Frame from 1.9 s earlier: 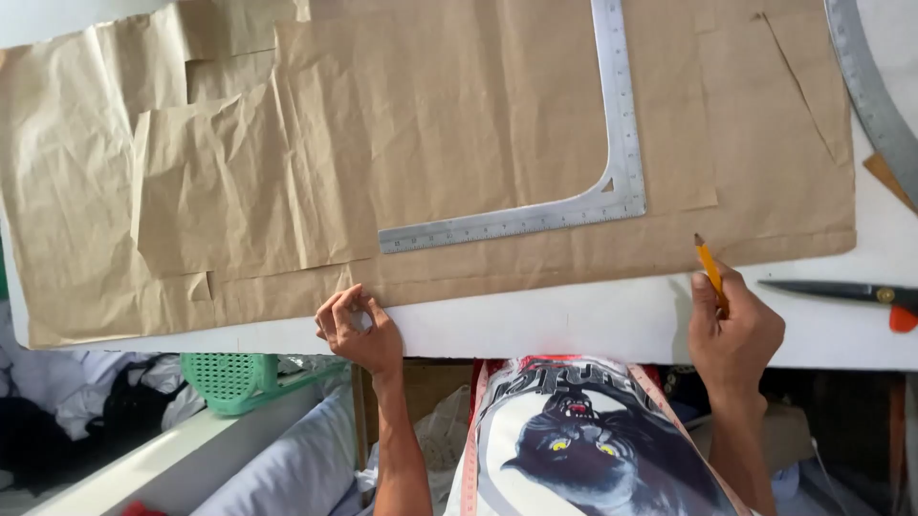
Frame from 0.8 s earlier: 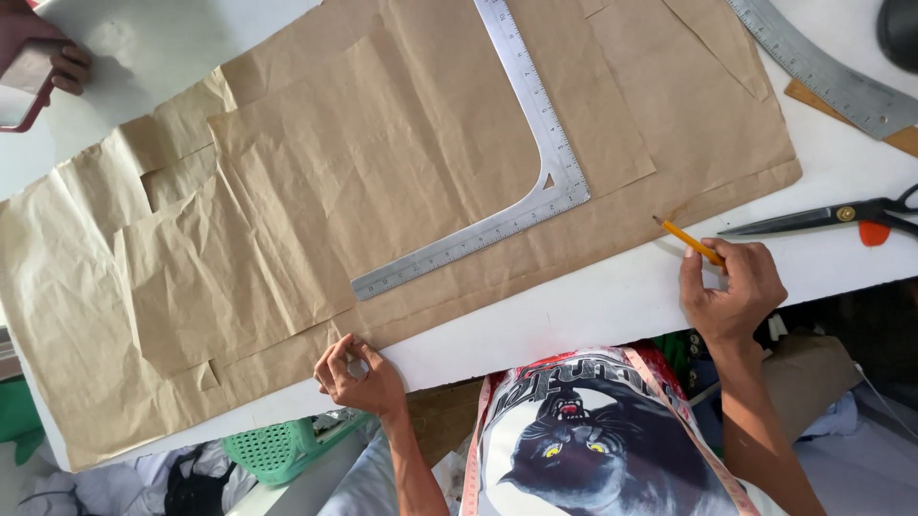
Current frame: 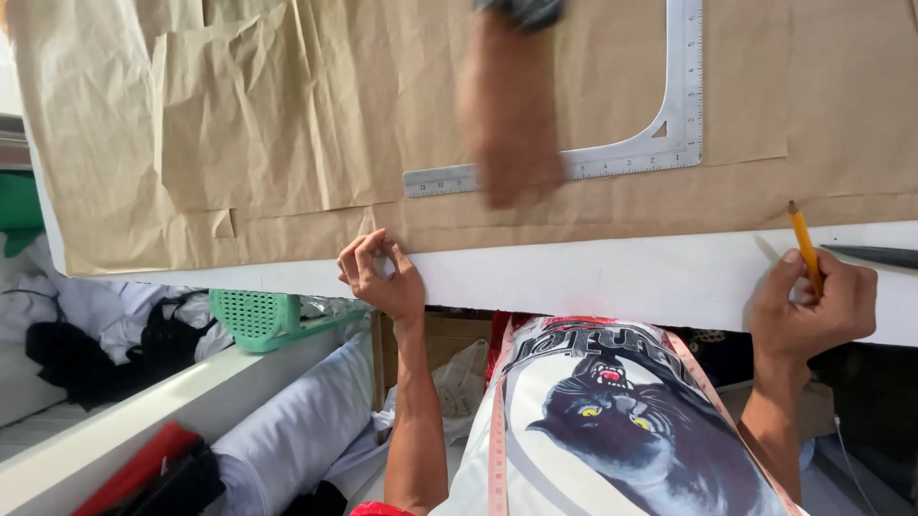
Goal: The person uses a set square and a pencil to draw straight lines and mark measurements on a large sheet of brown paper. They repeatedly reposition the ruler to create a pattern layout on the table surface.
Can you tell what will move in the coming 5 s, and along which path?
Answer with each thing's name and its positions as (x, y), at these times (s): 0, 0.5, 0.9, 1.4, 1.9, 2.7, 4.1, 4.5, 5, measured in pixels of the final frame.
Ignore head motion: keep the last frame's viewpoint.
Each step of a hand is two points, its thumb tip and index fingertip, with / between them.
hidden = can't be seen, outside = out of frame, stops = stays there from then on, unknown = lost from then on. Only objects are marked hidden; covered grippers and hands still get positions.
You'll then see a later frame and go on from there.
yellow pencil: (806, 248) (814, 235) (734, 129) (720, 125) (720, 126) (725, 128) stops
left hand: (388, 247)/(385, 234) (401, 213)/(392, 196) (429, 197)/(414, 164) (425, 193)/(415, 167) (417, 186)/(413, 164) (417, 183)/(414, 165) (406, 182)/(407, 169) stops
right hand: (799, 250)/(809, 257) (803, 236)/(806, 254) (712, 136)/(738, 152) (699, 141)/(717, 147) (697, 144)/(713, 158) stops

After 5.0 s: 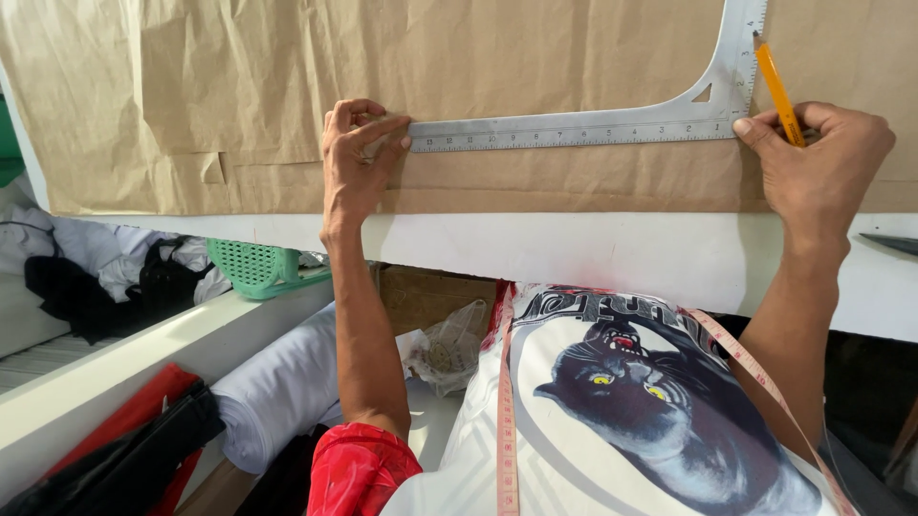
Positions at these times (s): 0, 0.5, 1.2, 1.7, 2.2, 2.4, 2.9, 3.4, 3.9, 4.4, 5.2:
metal L-shaped set square: (723, 112) (721, 112) (714, 107) (705, 114) (703, 118) (704, 117) (704, 110) (704, 111) (703, 116) (718, 112) (718, 112)
yellow pencil: (777, 90) (776, 92) (833, 73) outside outside outside (854, 190) outside outside (872, 227) (795, 270)
left hand: (407, 137)/(407, 118) (590, 20)/outside (739, 13)/outside (729, 23)/outside (725, 24)/outside (723, 24)/outside (728, 17)/outside (726, 17)/outside (717, 16)/outside (737, 27)/outside (406, 215)/(421, 237)
right hand: (734, 121)/(754, 126) (738, 122)/(757, 119) (815, 100)/(831, 87) outside outside (859, 11)/(893, 51) (879, 227)/(881, 169) outside (847, 1)/(815, 15) (863, 267)/(881, 261) (814, 252)/(798, 297)

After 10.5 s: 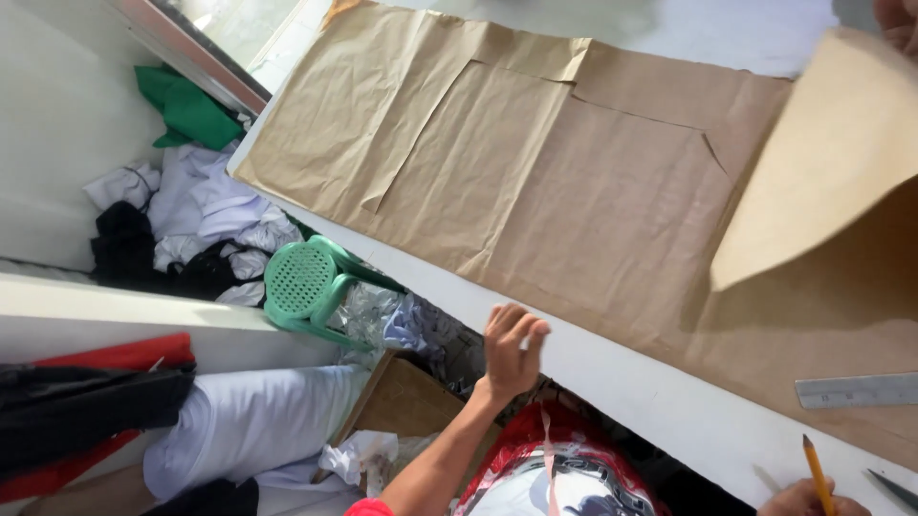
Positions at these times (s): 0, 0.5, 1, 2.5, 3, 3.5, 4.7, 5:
yellow pencil: hidden (812, 481) (807, 479) (809, 477) (807, 477) (808, 477) (806, 473) (830, 491)
left hand: (545, 325)/(545, 339) (541, 303)/(541, 324) (543, 301)/(542, 324) (545, 302)/(536, 324) (545, 302)/(537, 323) (546, 303)/(537, 324) (551, 238)/(530, 210) (546, 257)/(516, 225)

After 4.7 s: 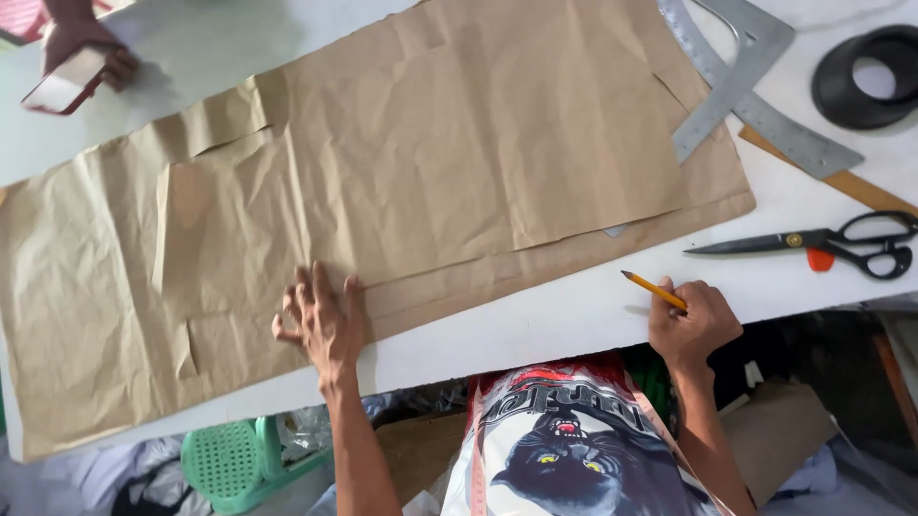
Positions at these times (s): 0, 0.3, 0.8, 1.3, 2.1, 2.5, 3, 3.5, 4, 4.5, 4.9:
metal L-shaped set square: (767, 34) (767, 34) (767, 34) (767, 34) (549, 160) (536, 165) (528, 172) (518, 176) (518, 174) (508, 155) (525, 156)
yellow pencil: (656, 291) (676, 290) (665, 300) (741, 240) (784, 263) (725, 259) (539, 270) (498, 280) (497, 283) (553, 203) (678, 283)
left hand: (352, 277)/(319, 264) (362, 294)/(320, 285) (336, 297)/(303, 286) (361, 277)/(342, 262) (422, 249)/(414, 240) (419, 249)/(413, 242) (419, 250)/(412, 239) (419, 250)/(409, 242) (418, 249)/(410, 241) (412, 250)/(412, 247) (419, 249)/(412, 239)
right hand: (669, 275)/(671, 313) (679, 271)/(680, 301) (667, 274)/(671, 297) (729, 249)/(762, 217) (787, 239)/(790, 197) (676, 220)/(684, 210) (489, 253)/(489, 241) (450, 264)/(452, 260) (449, 265)/(452, 262) (480, 197)/(501, 191) (645, 220)/(650, 219)

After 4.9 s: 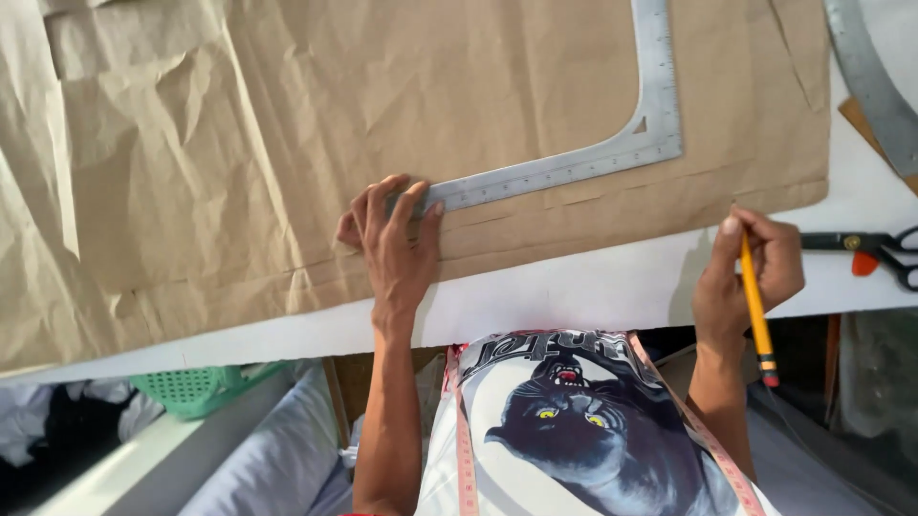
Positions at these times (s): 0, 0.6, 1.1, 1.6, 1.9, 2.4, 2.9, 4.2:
metal L-shaped set square: (660, 138) (667, 135) (662, 137) (652, 140) (651, 139) (653, 139) (656, 136) (645, 9)
yellow pencil: (755, 298) (710, 304) (586, 275) (507, 261) (506, 263) (505, 263) (524, 203) (667, 320)
left hand: (438, 204)/(429, 189) (411, 203)/(406, 189) (416, 208)/(407, 194) (412, 208)/(402, 197) (410, 206)/(401, 195) (410, 204)/(403, 196) (410, 206)/(407, 197) (384, 277)/(377, 299)
right hand: (736, 217)/(734, 212) (700, 241)/(700, 230) (527, 230)/(538, 224) (451, 232)/(459, 228) (450, 233)/(457, 228) (452, 232)/(458, 229) (453, 220)/(463, 224) (649, 262)/(647, 253)

